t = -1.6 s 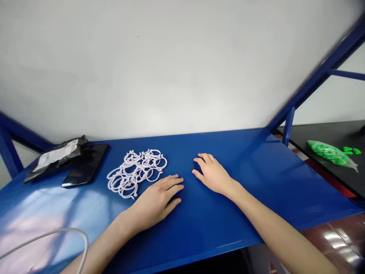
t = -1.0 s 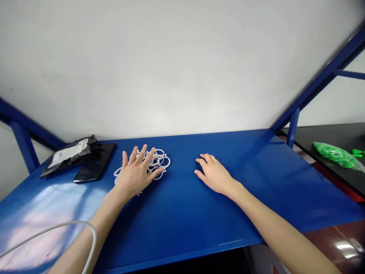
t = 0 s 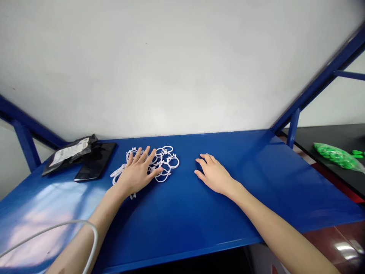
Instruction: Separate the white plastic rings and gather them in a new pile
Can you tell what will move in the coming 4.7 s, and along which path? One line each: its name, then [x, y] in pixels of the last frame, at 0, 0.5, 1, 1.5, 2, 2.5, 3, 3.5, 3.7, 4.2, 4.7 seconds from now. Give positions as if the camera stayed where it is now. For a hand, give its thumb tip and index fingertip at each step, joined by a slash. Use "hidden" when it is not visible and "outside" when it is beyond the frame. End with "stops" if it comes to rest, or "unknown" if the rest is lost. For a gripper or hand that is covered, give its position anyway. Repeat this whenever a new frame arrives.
white plastic ring: [173, 162] [173, 163] [178, 170] [177, 170] [182, 176] [181, 178] [182, 183] [188, 166] [215, 152] [226, 151] [226, 151]
white plastic ring: hidden hidden hidden hidden [179, 168] [179, 168] [179, 168] [178, 169] [179, 170] [188, 180] [183, 180]
left hand: [161, 168]/[155, 150] [159, 163]/[155, 148] [173, 171]/[175, 166] [174, 172]/[174, 175] [178, 176]/[179, 176] [176, 180]/[178, 180] [177, 185]/[181, 184] [178, 177]/[180, 174] [178, 179]/[179, 175] [174, 183]/[185, 186] [176, 180]/[175, 179]
right hand: [196, 170]/[196, 159] [183, 177]/[172, 167] [180, 176]/[180, 176] [179, 182]/[178, 178] [183, 177]/[181, 174] [183, 179]/[182, 179] [184, 187]/[180, 190] [188, 170]/[188, 171] [213, 152]/[213, 154] [188, 172]/[185, 172] [183, 179]/[185, 180]

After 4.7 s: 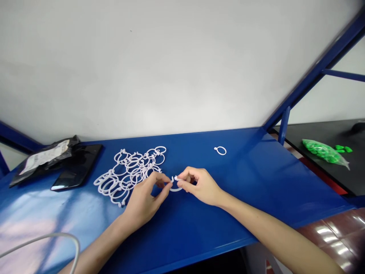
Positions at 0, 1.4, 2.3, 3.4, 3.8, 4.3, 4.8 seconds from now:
white plastic ring: [176, 184] [176, 187] [216, 149] stops
white plastic ring: hidden [152, 172] [153, 172] [174, 186] [175, 188] [175, 187] [216, 149]
left hand: [169, 183]/[168, 183] [174, 189]/[179, 191] [156, 172]/[158, 167] [171, 183]/[171, 184] [172, 188]/[175, 188] [173, 187]/[176, 188] [150, 169]/[153, 166]
right hand: [176, 182]/[179, 183] [178, 190]/[179, 194] [216, 148]/[217, 149] [175, 185]/[174, 184] [176, 190]/[175, 191] [175, 190]/[176, 189] [214, 149]/[217, 148]

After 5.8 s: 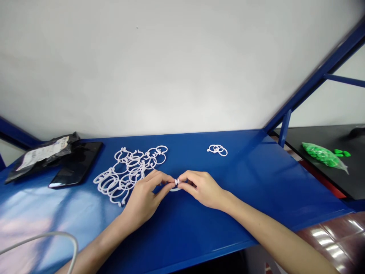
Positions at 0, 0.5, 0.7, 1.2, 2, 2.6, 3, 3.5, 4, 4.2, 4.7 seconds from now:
white plastic ring: [176, 186] [179, 192] [180, 194] [212, 148] [211, 142] stops
white plastic ring: hidden hidden hidden hidden [176, 179] [175, 182] [176, 184] [177, 186] [214, 149] stops
white plastic ring: hidden hidden hidden hidden [162, 149] [162, 149] [162, 149] [162, 149] [162, 149] [162, 149] [189, 170]
left hand: [173, 182]/[174, 185] [176, 190]/[178, 191] [178, 192]/[181, 194] [153, 166]/[153, 165] [174, 190]/[178, 190] [171, 182]/[172, 182] [175, 186]/[177, 186] [175, 186]/[177, 186] [162, 156]/[163, 151] [160, 152]/[161, 153] [181, 176]/[184, 175]
right hand: [178, 185]/[177, 184] [178, 192]/[178, 195] [179, 195]/[181, 198] [210, 151]/[211, 151] [181, 178]/[180, 180] [179, 183]/[175, 180] [179, 187]/[175, 186] [177, 188]/[176, 189] [215, 149]/[216, 147] [205, 154]/[206, 151] [184, 177]/[183, 174]

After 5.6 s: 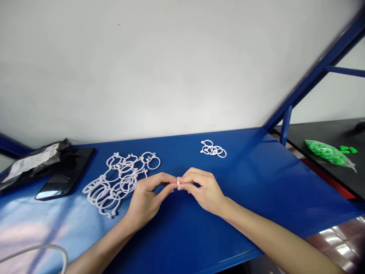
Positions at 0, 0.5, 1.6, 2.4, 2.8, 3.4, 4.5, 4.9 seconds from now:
white plastic ring: [179, 183] [202, 153] [210, 154] [210, 154] hidden hidden hidden hidden
white plastic ring: [153, 162] [153, 163] [174, 182] [181, 174] [205, 154] [208, 152] [208, 152] hidden
white plastic ring: [147, 158] [147, 158] [147, 158] [147, 158] [154, 161] [176, 176] [176, 183] [206, 152]
left hand: [176, 183]/[177, 185] [158, 168]/[156, 166] [174, 178]/[175, 179] [162, 169]/[162, 162] [156, 165]/[157, 167] [173, 178]/[175, 181] [169, 181]/[172, 184] [147, 163]/[143, 168]
right hand: [178, 183]/[177, 189] [198, 158]/[196, 155] [178, 179]/[177, 182] [182, 174]/[182, 175] [204, 155]/[205, 151] [181, 177]/[179, 173] [176, 184]/[177, 186] [207, 154]/[208, 150]

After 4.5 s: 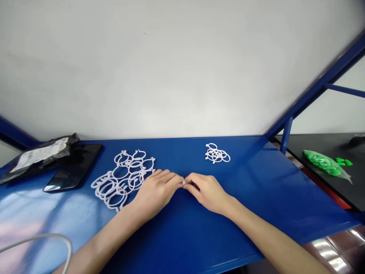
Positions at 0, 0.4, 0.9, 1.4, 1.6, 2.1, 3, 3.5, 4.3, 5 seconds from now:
white plastic ring: [185, 183] [212, 155] [202, 163] stops
white plastic ring: [148, 164] [151, 162] [179, 173] [186, 180] [186, 183] [195, 167] [206, 157] [206, 157] hidden hidden
white plastic ring: hidden hidden [156, 168] [156, 168] [156, 168] [155, 169] [184, 182] [181, 190] [207, 155] [202, 150]
white plastic ring: hidden hidden hidden hidden hidden hidden hidden [147, 177] [151, 175] [181, 189]
left hand: [178, 181]/[180, 184] [155, 162]/[150, 167] [177, 173]/[178, 176] [182, 180]/[184, 183] [183, 184]/[184, 188] [165, 170]/[165, 167] [182, 180]/[181, 183] [182, 187]/[185, 191] [154, 176]/[150, 182] [179, 182]/[178, 189]
right hand: [184, 185]/[184, 186] [213, 157]/[213, 154] [187, 180]/[184, 162] [186, 180]/[183, 183] [187, 185]/[183, 187] [194, 170]/[193, 170] [187, 181]/[183, 181] [187, 190]/[185, 197] [207, 159]/[208, 156] [185, 183]/[183, 188]

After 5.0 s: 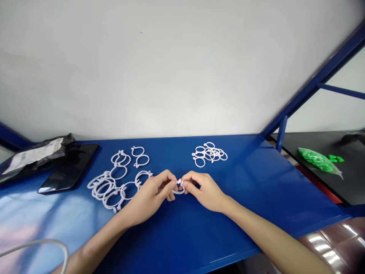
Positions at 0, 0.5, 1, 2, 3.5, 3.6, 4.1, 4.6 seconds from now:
white plastic ring: [179, 187] [180, 186] [181, 190] [205, 160] stops
white plastic ring: [143, 179] [143, 179] [143, 179] [146, 173] [179, 187] [180, 190] [179, 193] [183, 180]
left hand: [177, 181]/[176, 188] [179, 182]/[178, 184] [179, 189]/[179, 193] [149, 167]/[149, 169] [177, 189]/[179, 188] [177, 189]/[180, 190] [178, 195]/[179, 196] [164, 177]/[167, 175]
right hand: [182, 182]/[181, 186] [182, 180]/[181, 185] [182, 188]/[181, 192] [200, 162]/[199, 158] [181, 189]/[178, 190] [181, 191]/[178, 192] [181, 193]/[180, 198] [181, 185]/[182, 187]

